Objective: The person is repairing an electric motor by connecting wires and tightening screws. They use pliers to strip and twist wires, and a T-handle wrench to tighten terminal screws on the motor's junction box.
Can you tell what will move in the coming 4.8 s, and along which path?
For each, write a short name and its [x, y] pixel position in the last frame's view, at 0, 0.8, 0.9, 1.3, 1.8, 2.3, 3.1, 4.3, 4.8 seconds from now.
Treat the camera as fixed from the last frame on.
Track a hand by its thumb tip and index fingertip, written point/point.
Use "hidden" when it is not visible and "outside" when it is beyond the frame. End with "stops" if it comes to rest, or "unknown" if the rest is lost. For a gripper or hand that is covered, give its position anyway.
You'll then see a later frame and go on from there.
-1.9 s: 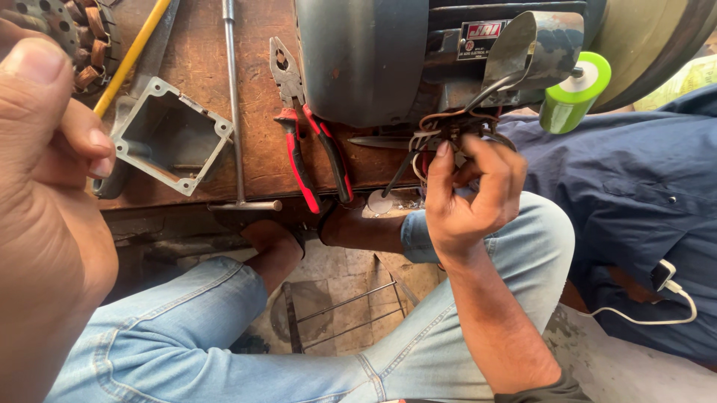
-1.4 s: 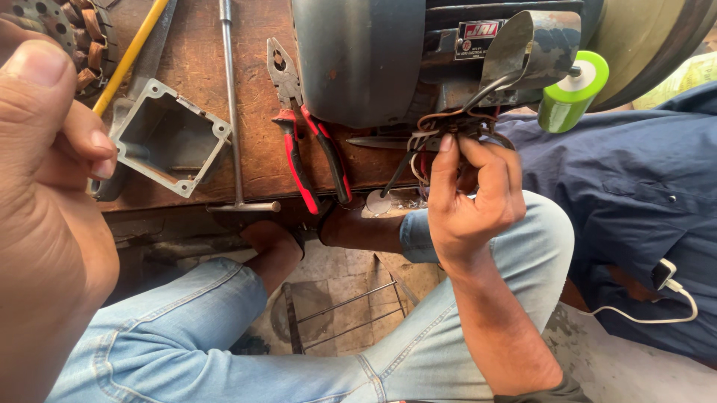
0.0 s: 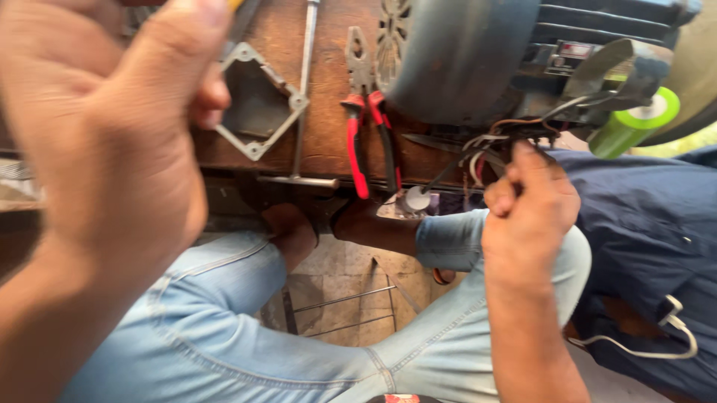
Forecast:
red and black pliers: [364, 111] [360, 124] [373, 173] [377, 139] [351, 112] stops
metal T-handle wrench: [304, 92] [304, 92] [304, 92] [304, 92] [302, 90] [290, 90] [491, 274] [498, 249] [512, 245]
left hand: [203, 7]/[213, 41] [214, 54]/[184, 1] [276, 107]/[262, 61] [396, 167]/[391, 137] [342, 13]/outside outside [524, 200]/[522, 192] [523, 194]/[512, 172] [527, 256]/[529, 265]
right hand: [525, 148]/[522, 160] [367, 193]/[376, 157] [383, 235]/[373, 194] [379, 198]/[387, 160] [386, 279]/[393, 256] [380, 295]/[379, 275] [478, 331]/[499, 308] [491, 317]/[501, 287] [527, 330]/[516, 299]

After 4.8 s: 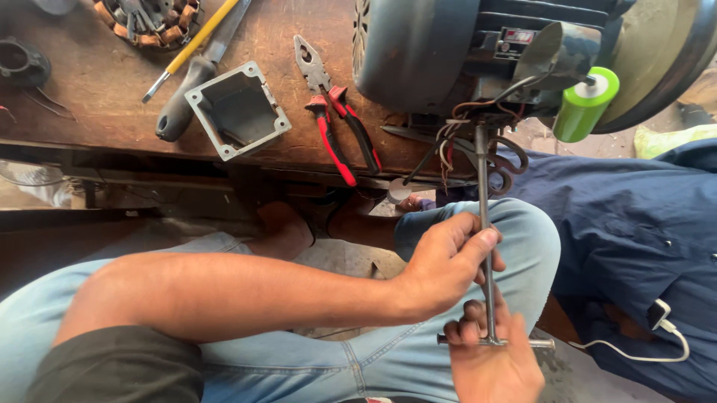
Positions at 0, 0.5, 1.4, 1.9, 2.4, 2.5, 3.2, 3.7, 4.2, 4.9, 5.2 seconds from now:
metal T-handle wrench: [486, 229] [496, 229] [493, 227] [501, 226] [493, 224] [490, 223] [492, 220] [488, 223] [499, 222] stops
left hand: [493, 233]/[498, 244] [501, 235]/[502, 249] [506, 231]/[502, 237] [510, 228]/[504, 238] [509, 223]/[504, 237] [508, 220]/[502, 232] [507, 215]/[503, 229] [503, 213]/[497, 227] [507, 207]/[498, 227] [509, 205]/[500, 224] [512, 203]/[501, 226]
right hand: [503, 313]/[494, 285] [468, 339]/[517, 333] [460, 340]/[521, 341] [515, 350]/[505, 324] [465, 338]/[532, 332] [465, 332]/[511, 317] [475, 346]/[561, 343] [471, 331]/[496, 310] [534, 340]/[495, 312] [489, 330]/[512, 309] [499, 341]/[509, 308]

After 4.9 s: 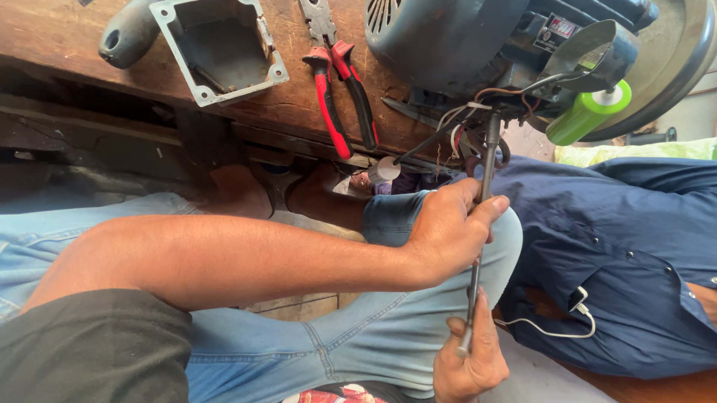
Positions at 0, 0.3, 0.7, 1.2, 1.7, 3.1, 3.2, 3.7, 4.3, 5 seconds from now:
metal T-handle wrench: [483, 213] [486, 212] [486, 213] [483, 217] [489, 219] [406, 261] [398, 273] [306, 166] [278, 170] outside
left hand: [505, 200]/[490, 217] [508, 198]/[491, 218] [509, 194]/[489, 217] [504, 195]/[486, 216] [465, 135]/[498, 110] [428, 204]/[472, 174] [386, 246]/[440, 231] [319, 190]/[317, 167] [292, 181]/[295, 158] outside
right hand: [460, 312]/[483, 295] [473, 324]/[477, 293] [495, 327]/[467, 296] [478, 321]/[512, 303] [471, 278]/[495, 260] [428, 323]/[431, 297] [402, 312]/[406, 287] [468, 151]/[461, 124] [427, 152]/[454, 118] [424, 175]/[431, 139]

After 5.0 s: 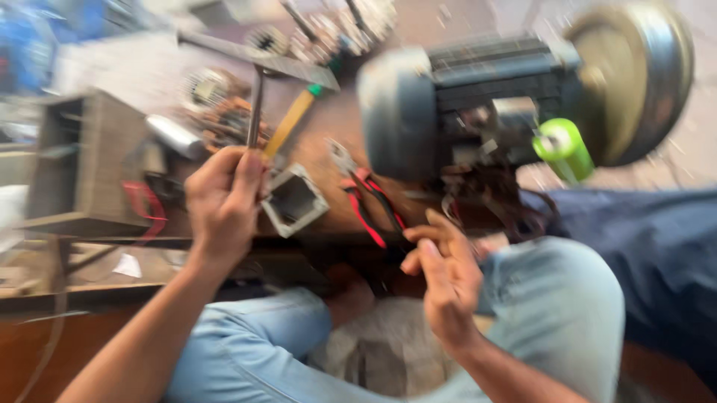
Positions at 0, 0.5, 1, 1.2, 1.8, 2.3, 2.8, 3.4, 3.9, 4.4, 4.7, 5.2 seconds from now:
metal T-handle wrench: [253, 140] [319, 121] [333, 126] stops
left hand: [259, 157]/[267, 166] [324, 89]/[338, 109] [361, 131]/[354, 116] [401, 198]/[406, 176] [424, 181]/[443, 167] [436, 194]/[439, 183] [435, 190]/[437, 177] [451, 201]/[449, 156] [444, 222]/[454, 202] [446, 225]/[457, 201] [439, 219]/[450, 202] [433, 195]/[436, 186]
right hand: [430, 248]/[432, 216] [402, 257]/[394, 244] [404, 261]/[395, 248] [412, 257]/[406, 245] [489, 225]/[495, 217] [471, 229]/[475, 218] [459, 217]/[460, 204] [468, 216]/[472, 207] [464, 208]/[472, 193] [459, 213]/[458, 200] [463, 214]/[458, 203] [468, 237]/[464, 219]

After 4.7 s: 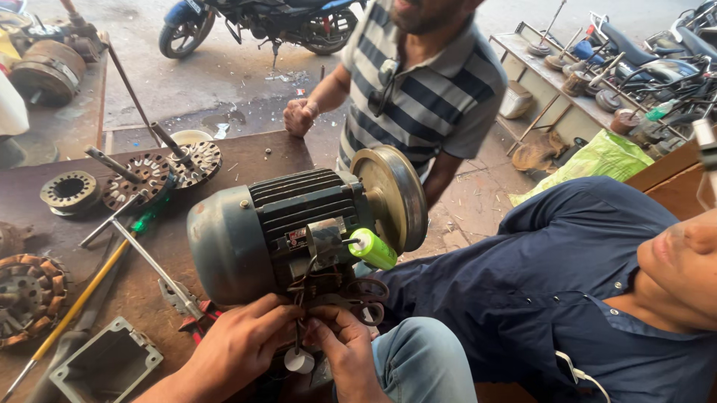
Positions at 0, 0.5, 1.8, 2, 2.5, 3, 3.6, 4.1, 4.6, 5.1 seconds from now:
white cylindrical capacitor: [298, 360] [298, 360] [298, 360] [298, 360] [298, 360] [298, 360] [298, 360] [298, 360] [298, 392] [303, 381]
left hand: [289, 335]/[296, 315] [278, 313]/[278, 303] [297, 340]/[303, 319] [289, 340]/[298, 321] [290, 346]/[305, 321] [283, 349]/[298, 322] [296, 340]/[294, 323] [298, 342]/[290, 321] [298, 349]/[309, 328] [278, 358]/[300, 326]
right hand: [313, 321]/[308, 312] [323, 343]/[317, 325] [332, 332]/[328, 320] [320, 344]/[318, 327] [320, 344]/[316, 328] [308, 360]/[307, 345] [329, 331]/[315, 329] [323, 335]/[322, 322] [314, 350]/[309, 337] [319, 349]/[309, 343]

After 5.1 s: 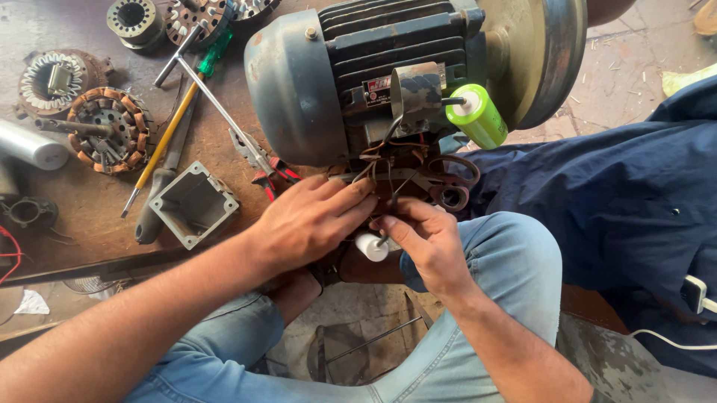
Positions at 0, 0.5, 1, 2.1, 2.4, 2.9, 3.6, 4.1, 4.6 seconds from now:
bunch of motor wires: [379, 185] [372, 177] [379, 185] [408, 193] [405, 186] [402, 193] [402, 192] [400, 191] [397, 196]
white cylindrical capacitor: [372, 246] [388, 237] [389, 232] [375, 225] stops
left hand: [349, 223]/[375, 195] [345, 177]/[354, 163] [366, 216]/[373, 189] [399, 205]/[403, 194] [396, 208]/[400, 195] [390, 208]/[399, 193] [385, 205]/[396, 193] stops
right hand: [392, 221]/[382, 213] [388, 214]/[389, 191] [400, 197]/[400, 183] [437, 190]/[431, 194] [402, 212]/[417, 189] [413, 200]/[403, 206] [404, 209]/[417, 190] stops

